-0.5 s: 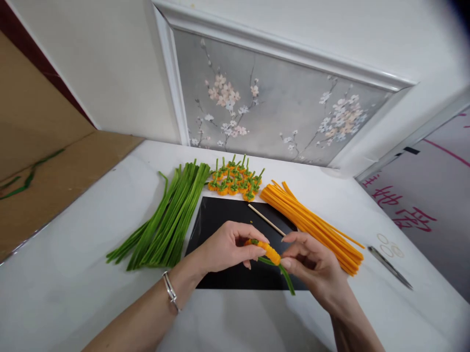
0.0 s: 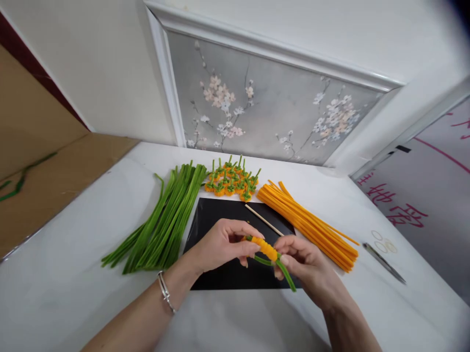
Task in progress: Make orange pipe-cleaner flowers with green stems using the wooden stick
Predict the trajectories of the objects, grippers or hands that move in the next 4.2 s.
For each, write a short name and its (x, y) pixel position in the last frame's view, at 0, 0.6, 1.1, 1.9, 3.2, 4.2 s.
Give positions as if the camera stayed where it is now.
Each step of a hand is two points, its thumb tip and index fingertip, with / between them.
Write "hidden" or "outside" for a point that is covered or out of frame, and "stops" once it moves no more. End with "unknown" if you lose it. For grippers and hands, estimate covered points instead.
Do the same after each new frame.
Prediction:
orange pipe-cleaner flower with green stem: (267, 249) (267, 246) (260, 243) (265, 264) (254, 227) (253, 231)
left hand: (261, 249)/(264, 244) (263, 247)/(267, 242) (259, 224)/(259, 240) (265, 230)/(260, 246) (242, 211)/(249, 216) (245, 213)/(250, 219)
right hand: (279, 256)/(276, 252) (283, 244)/(275, 236) (267, 253)/(263, 243) (273, 251)/(256, 247) (266, 246)/(262, 250) (265, 243)/(265, 234)

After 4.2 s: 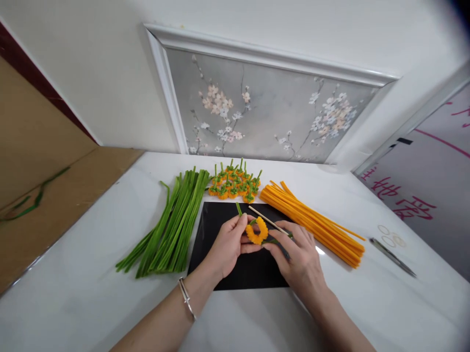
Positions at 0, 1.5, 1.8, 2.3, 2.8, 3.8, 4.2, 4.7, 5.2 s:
orange pipe-cleaner flower with green stem: (257, 231) (246, 226) (251, 232) (255, 232) (261, 234) (266, 234) (268, 238) (269, 231) (272, 239)
left hand: (248, 214)/(254, 220) (250, 221)/(253, 215) (252, 214)/(261, 221) (250, 219)/(260, 221) (260, 218)/(267, 227) (276, 236)/(274, 231) (278, 243)/(274, 233) (275, 237)/(269, 225) (275, 234)/(276, 235)
right hand: (270, 242)/(269, 233) (278, 245)/(273, 252) (268, 242)/(267, 236) (266, 240)/(261, 243) (272, 238)/(269, 237) (282, 240)/(276, 243) (283, 241)/(280, 248) (286, 250)/(274, 248) (288, 241)/(278, 233)

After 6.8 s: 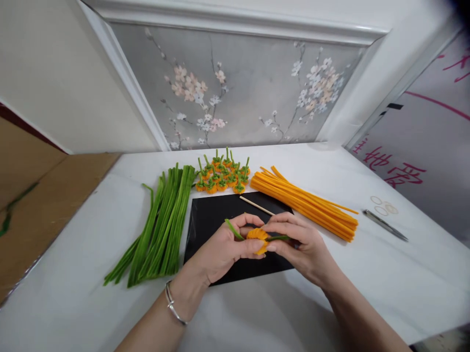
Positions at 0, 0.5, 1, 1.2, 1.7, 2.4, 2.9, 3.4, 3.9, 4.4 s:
orange pipe-cleaner flower with green stem: (258, 240) (259, 243) (260, 226) (252, 225) (247, 232) (242, 225) (240, 225) (243, 222) stops
left hand: (266, 245)/(263, 228) (262, 240)/(262, 236) (249, 215)/(252, 217) (242, 210)/(246, 215) (237, 209)/(241, 216) (256, 228)/(247, 216) (253, 230)/(245, 223) (246, 222)/(247, 216) (248, 228)/(252, 214) (243, 213)/(244, 224)
right hand: (266, 244)/(262, 231) (264, 248)/(263, 238) (269, 236)/(272, 222) (268, 234)/(264, 241) (263, 246)/(258, 252) (261, 246)/(260, 257) (263, 251)/(262, 263) (263, 244)/(256, 242) (259, 247)/(258, 258) (265, 235)/(257, 228)

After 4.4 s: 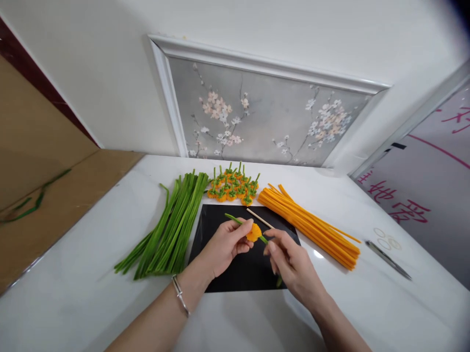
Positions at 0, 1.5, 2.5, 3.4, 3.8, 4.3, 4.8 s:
orange pipe-cleaner flower with green stem: (253, 233) (266, 232) (267, 231) (264, 238) (263, 227) (264, 230) (268, 235)
left hand: (254, 221)/(252, 232) (266, 226)/(265, 229) (269, 237)/(273, 250) (271, 250)/(272, 234) (264, 225)/(263, 227) (265, 224)/(265, 230) (269, 228)/(270, 238)
right hand: (271, 245)/(264, 238) (274, 241)/(267, 238) (275, 239)/(268, 242) (277, 241)/(269, 237) (289, 233)/(277, 224) (268, 243)/(262, 233) (279, 234)/(272, 237)

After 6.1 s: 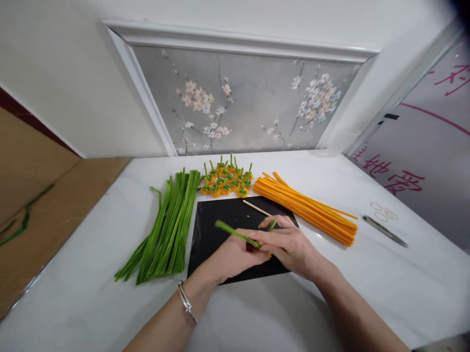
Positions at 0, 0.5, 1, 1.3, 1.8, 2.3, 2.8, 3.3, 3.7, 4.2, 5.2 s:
orange pipe-cleaner flower with green stem: (256, 244) (259, 236) (255, 238) (266, 239) (261, 234) (258, 230) (260, 236) (256, 242) (256, 232) (261, 229) (265, 228)
left hand: (271, 255)/(266, 257) (272, 248)/(276, 242) (267, 249)/(269, 250) (273, 238)/(271, 227) (266, 229)/(265, 228) (258, 223)/(259, 229) (262, 233)/(268, 236) (262, 246)/(268, 239) (260, 239)/(266, 230) (260, 235)/(268, 224) (266, 228)/(265, 217)
right hand: (265, 240)/(246, 237) (264, 238)/(253, 228) (259, 237)/(244, 232) (269, 230)/(254, 217) (270, 229)/(264, 234) (265, 237)/(262, 241) (267, 236)/(257, 241) (266, 240)/(257, 244) (270, 233)/(259, 235) (266, 226)/(262, 228) (270, 225)/(267, 226)

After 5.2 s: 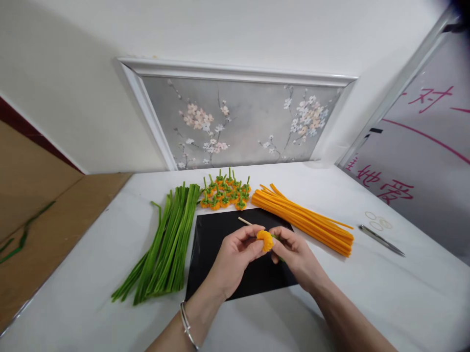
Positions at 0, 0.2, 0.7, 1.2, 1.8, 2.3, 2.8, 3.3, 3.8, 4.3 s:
left hand: (266, 241)/(265, 230) (267, 241)/(265, 234) (271, 248)/(273, 241) (267, 241)/(265, 236) (268, 240)/(267, 243) (269, 238)/(268, 244) (265, 244)/(269, 245) (264, 249)/(272, 242) (264, 248)/(272, 243) (262, 250)/(277, 243)
right hand: (269, 238)/(267, 239) (276, 237)/(275, 230) (270, 239)/(269, 236) (268, 241)/(267, 236) (270, 241)/(267, 244) (274, 244)/(266, 246) (272, 242)/(269, 240) stops

